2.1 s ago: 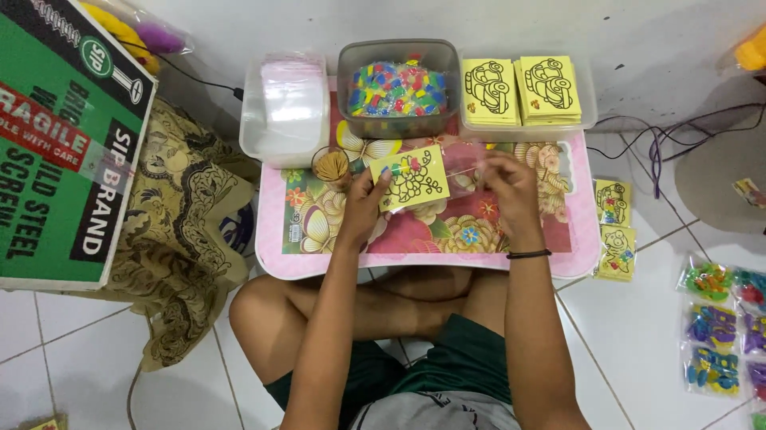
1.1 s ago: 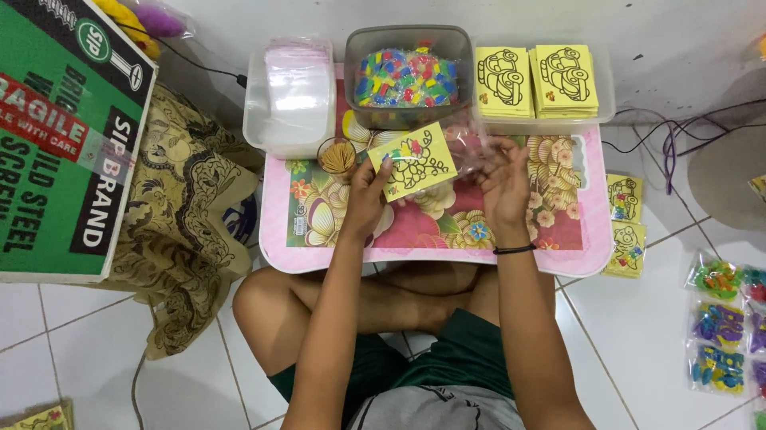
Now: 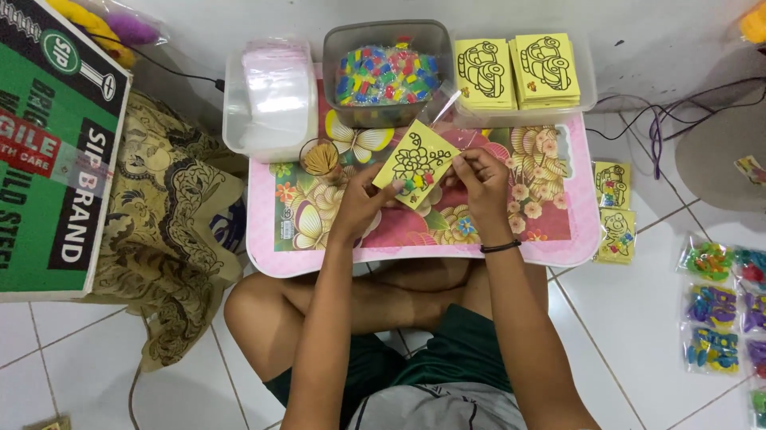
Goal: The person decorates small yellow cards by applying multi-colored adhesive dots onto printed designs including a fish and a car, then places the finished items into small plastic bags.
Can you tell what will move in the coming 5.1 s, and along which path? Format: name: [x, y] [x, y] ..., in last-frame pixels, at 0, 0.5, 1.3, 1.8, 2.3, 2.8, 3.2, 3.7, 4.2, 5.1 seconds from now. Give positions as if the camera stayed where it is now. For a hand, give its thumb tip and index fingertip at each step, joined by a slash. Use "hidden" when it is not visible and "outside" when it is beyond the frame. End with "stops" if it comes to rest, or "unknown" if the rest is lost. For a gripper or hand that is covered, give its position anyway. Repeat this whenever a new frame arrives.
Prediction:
yellow grape-design card in a clear plastic bag: [416, 164] [411, 159] [403, 157] [411, 155] [417, 157] [417, 155] [421, 181] [418, 198] stops
right hand: [456, 157]/[455, 163] [430, 184]/[433, 169] [425, 160]/[426, 161] [442, 162]/[438, 158] [447, 172]/[444, 168] [440, 175]/[440, 172] [501, 134]/[492, 118] [477, 183]/[463, 177] [478, 166]/[470, 151] [476, 182]/[481, 169]

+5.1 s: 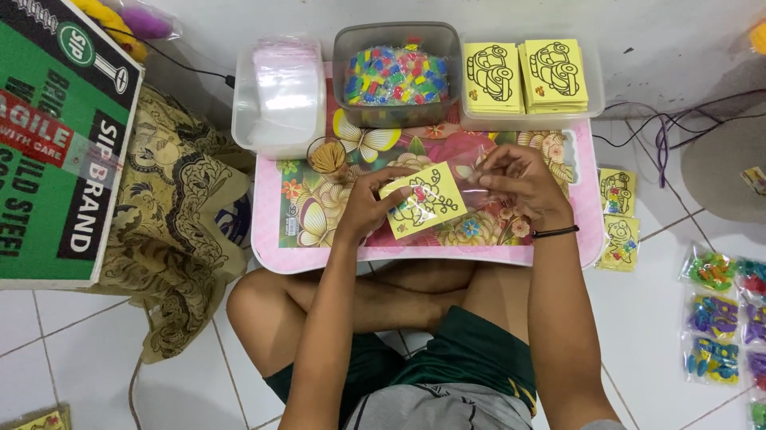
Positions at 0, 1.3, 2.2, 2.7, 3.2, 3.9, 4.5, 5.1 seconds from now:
yellow grape-design card in a clear plastic bag: [424, 199] [420, 185] stops
left hand: [411, 192]/[416, 174] [403, 171]/[406, 156] [389, 163]/[397, 149] [388, 163]/[399, 152] stops
right hand: [482, 182]/[487, 170] [461, 185]/[454, 175] [445, 186]/[441, 176] [447, 200]/[427, 189] [449, 196]/[435, 187] [458, 194]/[428, 191] [439, 192]/[442, 177] [453, 184]/[458, 177]

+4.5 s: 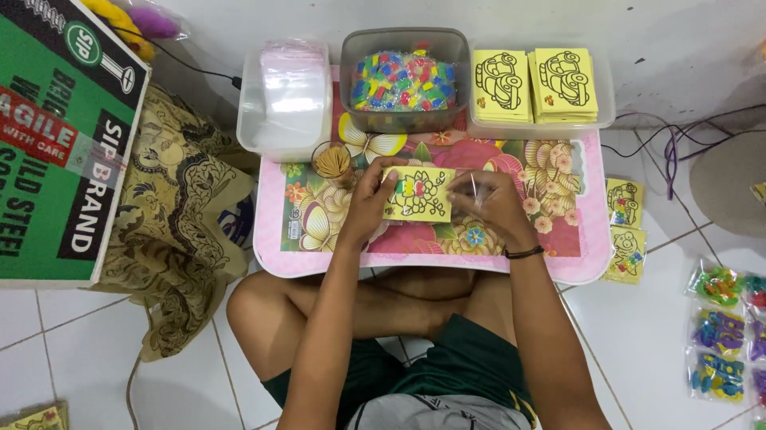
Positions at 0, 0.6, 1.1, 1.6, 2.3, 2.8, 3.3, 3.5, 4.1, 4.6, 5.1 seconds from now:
yellow grape-design card in a clear plastic bag: [420, 193] [419, 192] [425, 193] [426, 195] [430, 201] [429, 200] [427, 197] [428, 198] [427, 170] [437, 184] [430, 198]
left hand: [393, 172]/[406, 164] [393, 172]/[405, 162] [397, 174]/[409, 163] [400, 178]/[412, 164] [402, 180]/[415, 165] [404, 179]/[415, 164] [403, 178]/[414, 162] [402, 180]/[413, 163] [403, 172]/[399, 161] [407, 184]/[412, 172] [409, 182]/[412, 160]
right hand: [445, 200]/[448, 185] [459, 192]/[464, 185] [462, 189]/[484, 174] [458, 194]/[482, 168] [452, 214]/[457, 164] [448, 217]/[446, 172] [444, 206]/[440, 158] [437, 206]/[437, 155] [483, 186]/[482, 139] [449, 184]/[465, 133] [453, 178]/[466, 158]

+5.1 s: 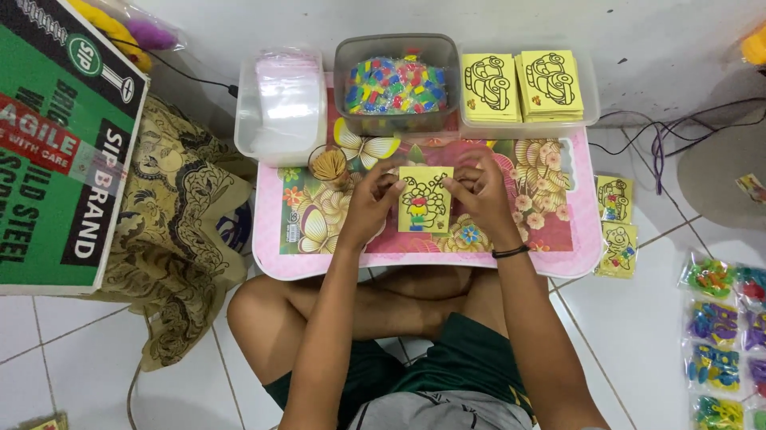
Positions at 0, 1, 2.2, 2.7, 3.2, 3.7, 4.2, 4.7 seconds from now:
left hand: [403, 183]/[406, 161] [404, 190]/[408, 166] [405, 186]/[405, 172] [407, 187]/[403, 162] [402, 181]/[402, 167] [402, 180]/[403, 172] [405, 181]/[410, 164] [403, 179]/[408, 185]
right hand: [446, 178]/[459, 158] [445, 187]/[455, 179] [438, 193]/[447, 157] [439, 195]/[447, 156] [438, 194]/[444, 165] [446, 183]/[453, 178] [457, 172]/[460, 175] [455, 178]/[462, 156]

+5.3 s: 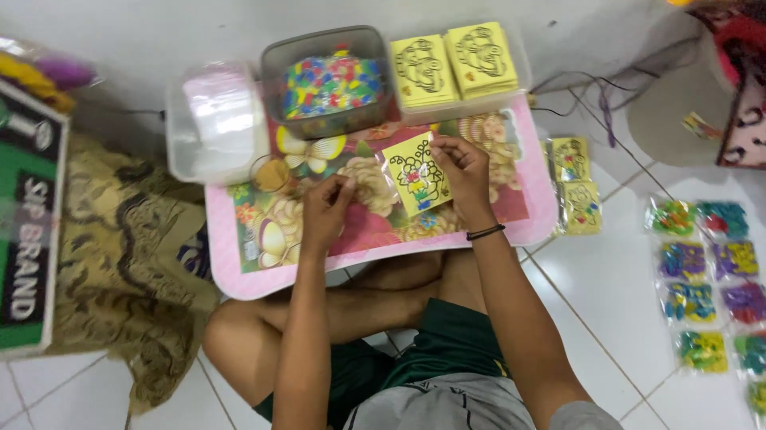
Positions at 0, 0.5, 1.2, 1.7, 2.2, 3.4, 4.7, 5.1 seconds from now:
yellow grape-design card in a clear plastic bag: [418, 173] [592, 143] [547, 157] [528, 153] [530, 152] hidden hidden hidden
left hand: [354, 181]/[360, 193] [348, 180]/[356, 189] [342, 185]/[347, 187] [342, 187]/[347, 190] [348, 186]/[352, 187] [367, 172]/[370, 177] [346, 179]/[345, 184] [341, 179]/[343, 181]
right hand: [432, 149]/[430, 144] [614, 145]/[626, 120] [566, 161]/[562, 146] [531, 163]/[533, 148] [518, 166]/[519, 158] [560, 125]/[559, 107] [229, 149]/[225, 135] [225, 139]/[223, 134]

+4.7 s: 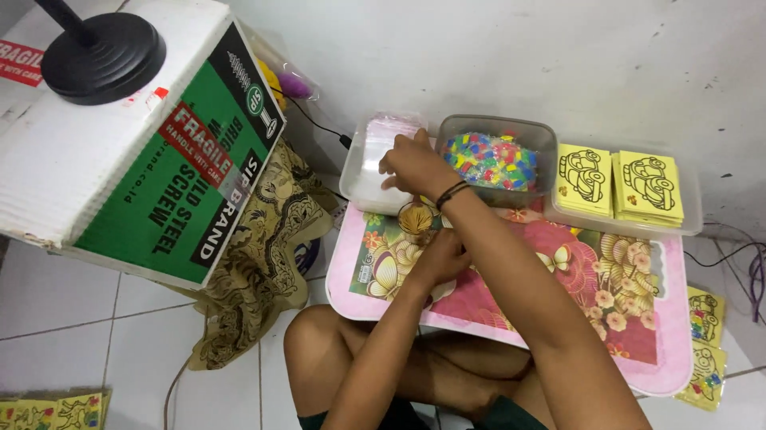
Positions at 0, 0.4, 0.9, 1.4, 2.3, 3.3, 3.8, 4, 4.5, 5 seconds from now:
empty clear plastic bag: [385, 146] [388, 148] [502, 231] [503, 262] [504, 249] [502, 247] [503, 250] [503, 252] [513, 269] [514, 245]
left hand: [478, 254]/[474, 257] [476, 253]/[475, 254] [476, 237]/[491, 225] [477, 237]/[484, 233] [494, 256]/[492, 261] [486, 254]/[483, 260] [488, 257]/[480, 258] [485, 254]/[484, 259] [487, 267]/[490, 267] [489, 258]/[483, 254]
right hand: [388, 186]/[390, 175] [391, 179]/[391, 175] [522, 213]/[521, 208] [520, 280]/[517, 268] [510, 250]/[517, 250] [519, 249]/[527, 226] [519, 251]/[517, 231] [521, 256]/[519, 248] [544, 264]/[533, 268] [550, 241]/[534, 244]

